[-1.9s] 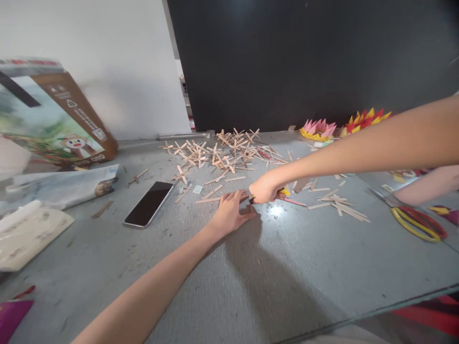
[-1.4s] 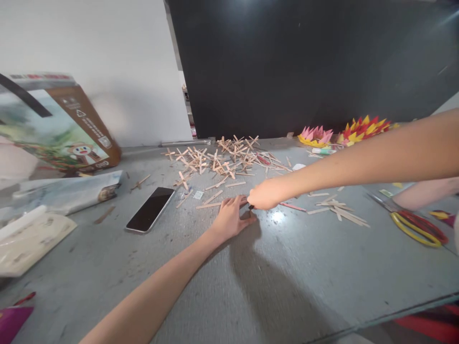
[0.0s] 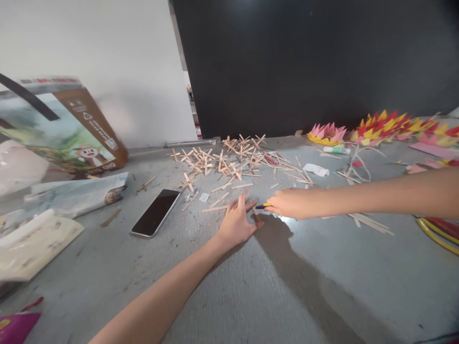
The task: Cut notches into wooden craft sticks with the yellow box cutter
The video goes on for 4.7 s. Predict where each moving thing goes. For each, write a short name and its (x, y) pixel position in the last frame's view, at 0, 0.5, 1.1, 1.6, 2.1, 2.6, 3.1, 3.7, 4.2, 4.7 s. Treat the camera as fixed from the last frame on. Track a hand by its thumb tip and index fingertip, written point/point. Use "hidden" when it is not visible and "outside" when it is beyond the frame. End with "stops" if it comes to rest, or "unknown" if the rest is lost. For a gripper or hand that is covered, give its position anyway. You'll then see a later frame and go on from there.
yellow and black box cutter: (268, 205) (270, 205) (269, 205) (266, 206) (263, 204) (258, 206) (256, 207) (257, 204) (283, 207) (277, 198)
right hand: (266, 208)/(277, 211) (269, 208)/(276, 209) (267, 209)/(276, 210) (274, 204)/(273, 205) (263, 209)/(275, 208) (264, 206)/(269, 207) (263, 210)/(263, 210) (265, 209)/(268, 208) (260, 211)/(280, 213) (264, 203)/(266, 204)

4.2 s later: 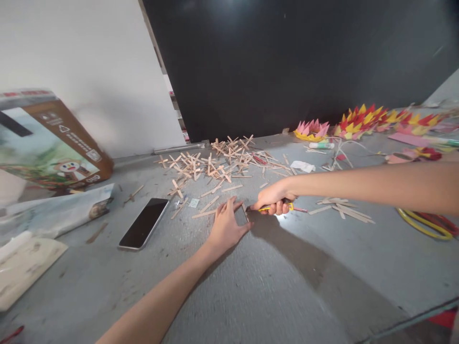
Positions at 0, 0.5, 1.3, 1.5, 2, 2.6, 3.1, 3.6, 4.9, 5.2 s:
yellow and black box cutter: (270, 207) (265, 199) (254, 202) (251, 205) (248, 209) (246, 211) (247, 210) (245, 211) (256, 205) (258, 209)
wooden craft stick: (245, 213) (243, 208) (235, 203) (230, 202) (230, 202) (230, 202) (229, 202) (230, 203) stops
left hand: (251, 224)/(242, 202) (247, 223)/(240, 196) (241, 213)/(235, 196) (238, 207)/(229, 197) (238, 208)/(232, 201) (238, 208)/(233, 202) (238, 207)/(232, 202) (238, 209)/(234, 203) (242, 206)/(239, 200) (242, 205)/(239, 199)
right hand: (250, 213)/(268, 214) (253, 205)/(255, 205) (251, 204)/(250, 209) (251, 209)/(251, 214) (248, 213)/(248, 218) (251, 216)/(249, 217) (250, 215)/(247, 215) (251, 217)/(248, 217) (249, 207)/(257, 215) (247, 207)/(254, 216)

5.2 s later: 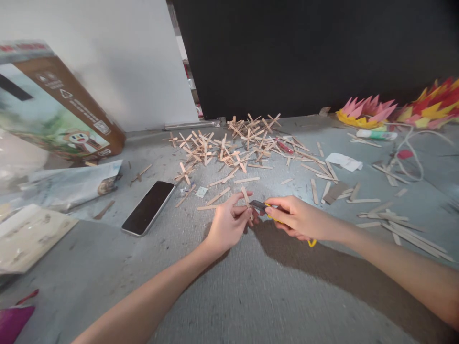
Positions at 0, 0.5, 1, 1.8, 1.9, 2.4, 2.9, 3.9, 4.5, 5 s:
yellow and black box cutter: (278, 215) (281, 221) (265, 209) (274, 215) (272, 217) (271, 216) (265, 213) (288, 186) (263, 207) (261, 209)
left hand: (257, 207)/(253, 196) (257, 208)/(253, 197) (254, 209)/(251, 196) (261, 213)/(251, 207) (261, 216)/(250, 209) (260, 216)/(251, 209) (262, 219)/(252, 212) (254, 203)/(241, 206) stops
right hand: (264, 210)/(270, 222) (262, 208)/(265, 219) (265, 216)/(268, 224) (265, 214)/(250, 201) (266, 214)/(249, 203) (263, 214)/(252, 211) (261, 215)/(254, 209) (273, 184)/(278, 187) (266, 213)/(254, 206) (266, 215)/(255, 207)

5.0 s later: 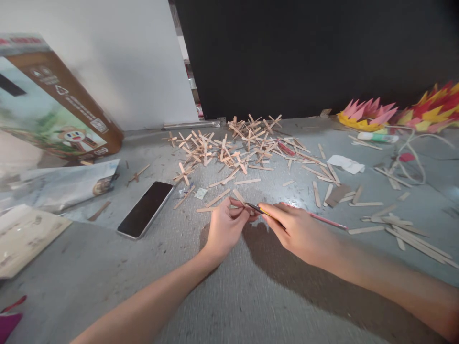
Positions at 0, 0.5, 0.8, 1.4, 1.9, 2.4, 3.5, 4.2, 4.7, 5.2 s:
yellow and black box cutter: (263, 212) (259, 212) (260, 212) (273, 210) (278, 214) (290, 204) (275, 205) (280, 194) (280, 199) (297, 211)
wooden craft stick: (241, 200) (243, 200) (244, 200) (245, 196) (245, 197) (253, 201) (258, 211) (262, 207) (261, 212) (265, 222)
left hand: (252, 208)/(242, 209) (249, 210)/(244, 210) (252, 210)/(246, 211) (251, 206)/(249, 201) (254, 207)/(248, 197) (260, 210)/(251, 211) (262, 215)/(259, 213) (261, 210)/(263, 215) (257, 212)/(257, 218) (259, 223)/(264, 227)
right hand: (268, 219)/(256, 210) (266, 220)/(257, 212) (267, 220)/(257, 217) (265, 213)/(259, 218) (265, 210)/(265, 219) (268, 206)/(268, 203) (261, 212)/(258, 200) (264, 204)/(267, 205) (267, 204)/(282, 211) (292, 216)/(281, 214)

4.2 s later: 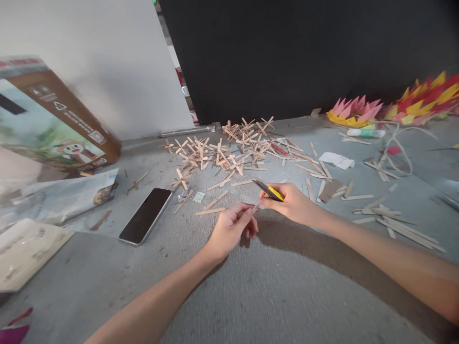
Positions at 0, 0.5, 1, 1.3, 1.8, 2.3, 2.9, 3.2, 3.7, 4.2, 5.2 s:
yellow and black box cutter: (274, 193) (274, 197) (290, 208) (281, 221) (280, 222) (276, 223) (283, 222) (281, 222) (281, 222) (284, 219) (282, 222)
wooden craft stick: (257, 206) (257, 212) (261, 221) (265, 227) stops
left hand: (255, 209)/(258, 214) (253, 212)/(254, 217) (255, 222)/(261, 226) (260, 225)/(262, 228) stops
right hand: (259, 203)/(262, 204) (262, 203)/(277, 209) (286, 213)/(276, 211) (290, 224)/(276, 223) (290, 225)/(277, 226) (287, 223)/(284, 231) (293, 224)/(281, 227) (291, 224)/(283, 228) (286, 223)/(292, 222) (287, 223)/(295, 224) (287, 227)/(297, 228)

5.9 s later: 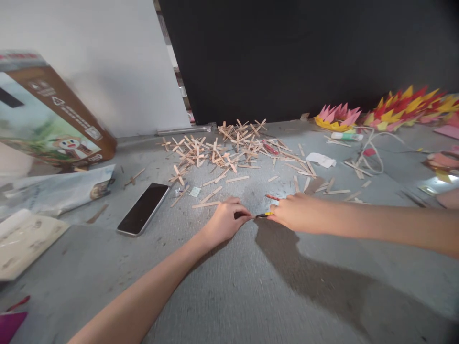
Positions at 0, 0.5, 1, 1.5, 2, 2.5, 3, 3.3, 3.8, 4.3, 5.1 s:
yellow and black box cutter: (277, 204) (283, 196) (277, 217) (275, 218) (273, 222) (272, 217) (277, 221) (277, 222) (286, 228) (282, 220) (280, 217)
wooden craft stick: (257, 218) (252, 214) (251, 198) (250, 200) (253, 202) (252, 201) (253, 201) (254, 201) (254, 203) (262, 212) (250, 203)
left hand: (250, 216)/(253, 219) (239, 220)/(252, 218) (257, 209)/(252, 204) (259, 211)/(253, 204) (256, 213)/(255, 207) (255, 209)/(257, 213) (258, 209)/(259, 220) (258, 210)/(258, 215) (258, 212)/(258, 216) (265, 228)/(266, 223) (257, 211)/(250, 215)

